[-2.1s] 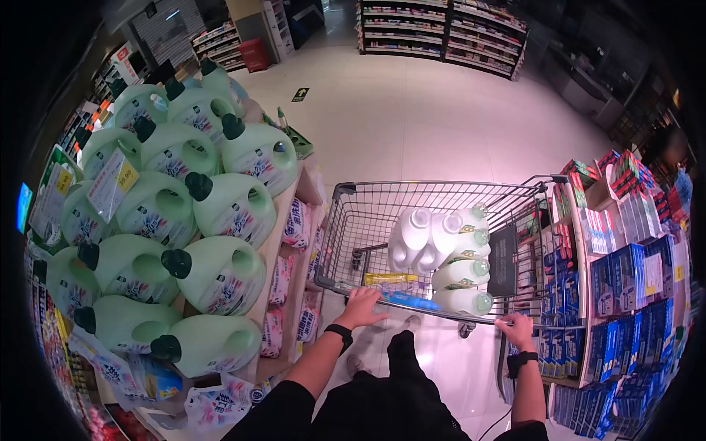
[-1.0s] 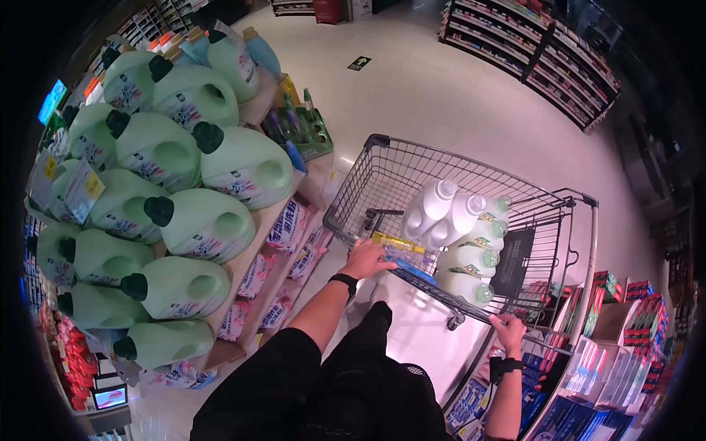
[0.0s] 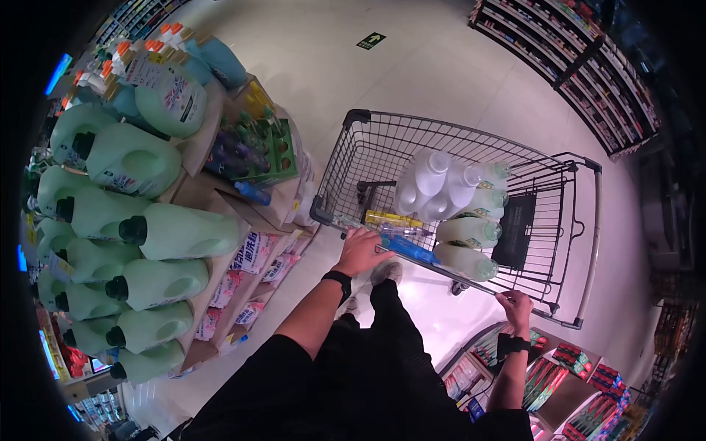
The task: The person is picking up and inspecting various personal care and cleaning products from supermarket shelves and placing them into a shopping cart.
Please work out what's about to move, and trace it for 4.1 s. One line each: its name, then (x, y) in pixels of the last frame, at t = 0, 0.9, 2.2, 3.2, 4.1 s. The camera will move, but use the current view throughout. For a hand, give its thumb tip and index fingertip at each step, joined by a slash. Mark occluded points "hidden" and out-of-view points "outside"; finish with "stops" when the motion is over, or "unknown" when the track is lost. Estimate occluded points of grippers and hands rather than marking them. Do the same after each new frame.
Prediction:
metal shopping cart: (447, 209) (452, 167) (443, 157) (440, 147) (440, 147)
blue spray bottle: (405, 247) (405, 247) (402, 200) (423, 157) (263, 151)
blue spray bottle: (413, 252) (413, 252) (409, 209) (432, 161) (296, 134)
left hand: (391, 255)/(378, 248) (403, 198)/(392, 195) (407, 192)/(401, 190) (412, 161)/(410, 126) (285, 152)/(285, 133)
right hand: (497, 297)/(502, 297) (514, 228)/(518, 227) (416, 213)/(413, 198) (448, 160)/(413, 144) (282, 123)/(277, 114)

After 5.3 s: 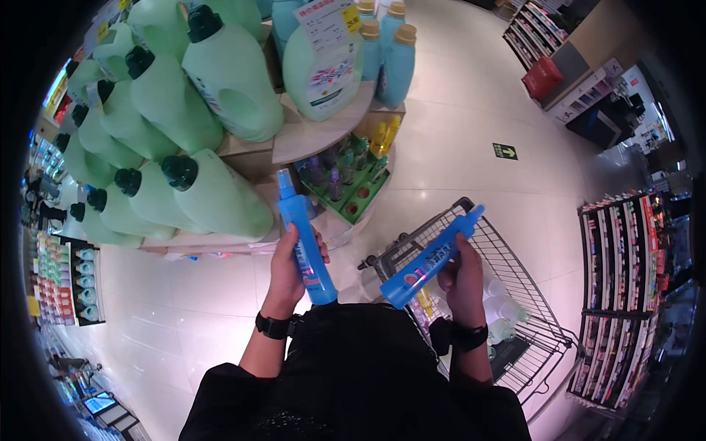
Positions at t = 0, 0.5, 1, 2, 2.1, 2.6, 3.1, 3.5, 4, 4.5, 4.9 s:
blue spray bottle: (306, 240) (295, 238) (320, 235) (309, 222) (311, 221) (315, 228) stops
blue spray bottle: (432, 259) (408, 255) (346, 230) (330, 215) stops
yellow spray bottle: (425, 300) (425, 300) (425, 300) (425, 300) (425, 300) (425, 300) (425, 300) (425, 300) (426, 296) (437, 295) (470, 329)
left hand: (294, 222)/(321, 231) (309, 240)/(301, 234) (325, 240)/(316, 229) (314, 225)/(304, 216) (314, 225)/(303, 216) (324, 244)/(307, 240) (352, 306)/(346, 307) (343, 324)/(337, 326) (339, 339)/(334, 341) (380, 314)/(377, 312) (464, 333)/(485, 319)
right hand: (468, 236)/(454, 247) (401, 242)/(404, 243) (337, 234)/(338, 220) (331, 222)/(333, 201) (333, 228)/(338, 204) (414, 287)/(415, 284) (430, 318)/(440, 313) (432, 307)/(433, 305) (426, 309)/(429, 307) (437, 300)/(434, 311) (480, 337)/(475, 349)

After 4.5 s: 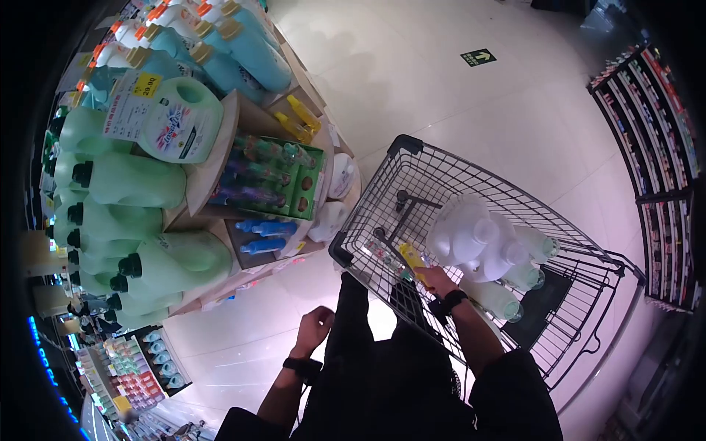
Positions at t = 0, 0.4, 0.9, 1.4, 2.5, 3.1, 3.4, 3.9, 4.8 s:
yellow spray bottle: (415, 262) (410, 317) (335, 287) (354, 295) (287, 114) (299, 137) (300, 142) (298, 142) (290, 135)
left hand: (334, 312)/(334, 309) (406, 322)/(424, 302) (296, 281)/(339, 272) (323, 293)/(356, 284) (287, 112)/(277, 103) (298, 129)/(292, 121) (299, 135)/(293, 127) (296, 128)/(293, 126) (326, 165)/(322, 150)
right hand: (415, 269)/(418, 282) (423, 328)/(429, 340) (420, 328)/(431, 322) (400, 337)/(394, 328) (418, 291)/(428, 296) (428, 293)/(428, 306) (430, 293)/(428, 305) (430, 292)/(428, 305) (419, 291)/(425, 296)

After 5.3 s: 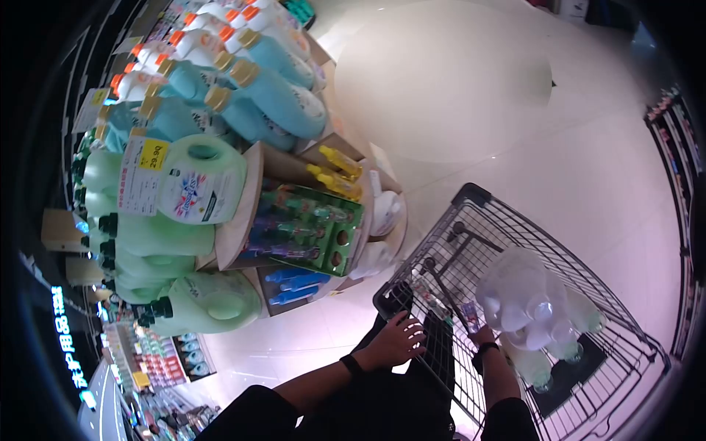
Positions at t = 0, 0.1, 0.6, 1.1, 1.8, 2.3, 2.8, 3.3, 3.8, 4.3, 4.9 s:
purple spray bottle: (472, 318) (470, 316) (474, 316) (414, 404) (275, 380) (244, 377) (244, 390) (274, 363) (300, 307) (320, 261) (324, 257)
left hand: (422, 349)/(423, 336) (423, 349)/(424, 337) (422, 350)/(421, 341) (385, 398)/(401, 376) (275, 423)/(269, 382) (225, 417)/(258, 406) (219, 416)/(267, 422) (276, 399)/(279, 369) (300, 330)/(291, 311) (284, 323)/(285, 318) (293, 324)/(293, 316)
right hand: (469, 335)/(479, 332) (465, 338)/(484, 327) (470, 333)/(485, 327) (416, 432)/(436, 408) (243, 419)/(243, 348) (225, 386)/(238, 347) (222, 401)/(224, 357) (237, 377)/(230, 348) (271, 316)/(277, 299) (312, 268)/(312, 253) (311, 266)/(313, 251)

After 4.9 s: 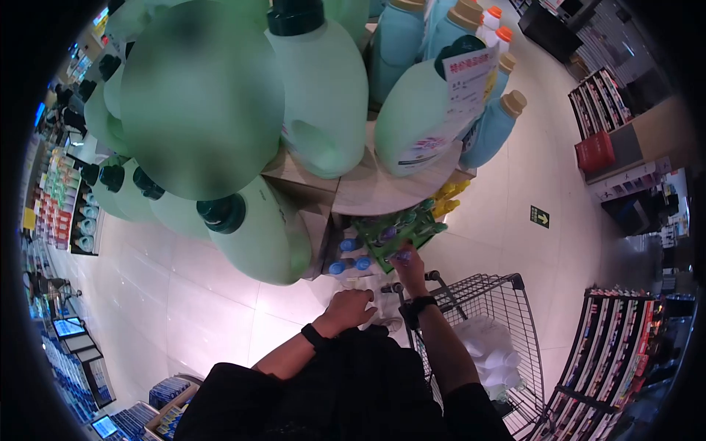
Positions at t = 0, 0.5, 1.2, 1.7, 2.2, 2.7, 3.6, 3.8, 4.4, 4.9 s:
clear spray bottle with green cap: (437, 328) (437, 328) (437, 328) (435, 324) (486, 349) (574, 417) (580, 415) (564, 395) (584, 415) (588, 419)
left hand: (374, 310)/(369, 300) (428, 337)/(430, 328) (451, 354)/(450, 349) (450, 354)/(449, 349) (475, 360)/(477, 350) (506, 400)/(516, 382) (523, 400)/(523, 395) (513, 385)/(512, 373) (510, 425)/(520, 407) (510, 424)/(521, 406)
right hand: (391, 258)/(401, 247) (470, 353)/(469, 353) (427, 342)/(431, 338) (417, 340)/(418, 340) (465, 353)/(470, 357) (549, 404)/(555, 393) (564, 389)/(559, 369) (554, 363)/(553, 354) (580, 385)/(555, 366) (582, 388)/(561, 378)

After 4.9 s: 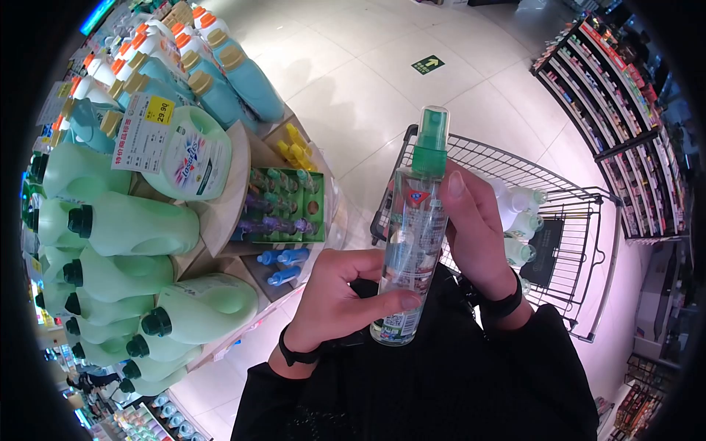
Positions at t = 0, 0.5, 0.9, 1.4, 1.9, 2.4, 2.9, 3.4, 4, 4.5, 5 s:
clear spray bottle with green cap: (413, 232) (409, 234) (407, 236) (407, 236) (409, 233) (408, 234) (403, 229) (356, 220) (313, 219) (306, 197) (307, 197)
left hand: (413, 301)/(415, 265) (413, 294)/(414, 267) (410, 299)/(415, 267) (409, 302)/(415, 264) (410, 322)/(415, 262) (413, 318)/(412, 262) (404, 298)/(394, 253) (366, 272)/(365, 229) (325, 245)/(306, 235) (322, 269)/(320, 267) (331, 266)/(328, 263)
right hand: (445, 169)/(404, 191) (441, 165)/(404, 194) (441, 168)/(411, 201) (439, 171)/(405, 200) (440, 164)/(409, 195) (440, 165)/(399, 177) (426, 165)/(407, 178) (357, 238)/(338, 212) (308, 210)/(305, 198) (300, 204)/(300, 195) (303, 205)/(302, 193)

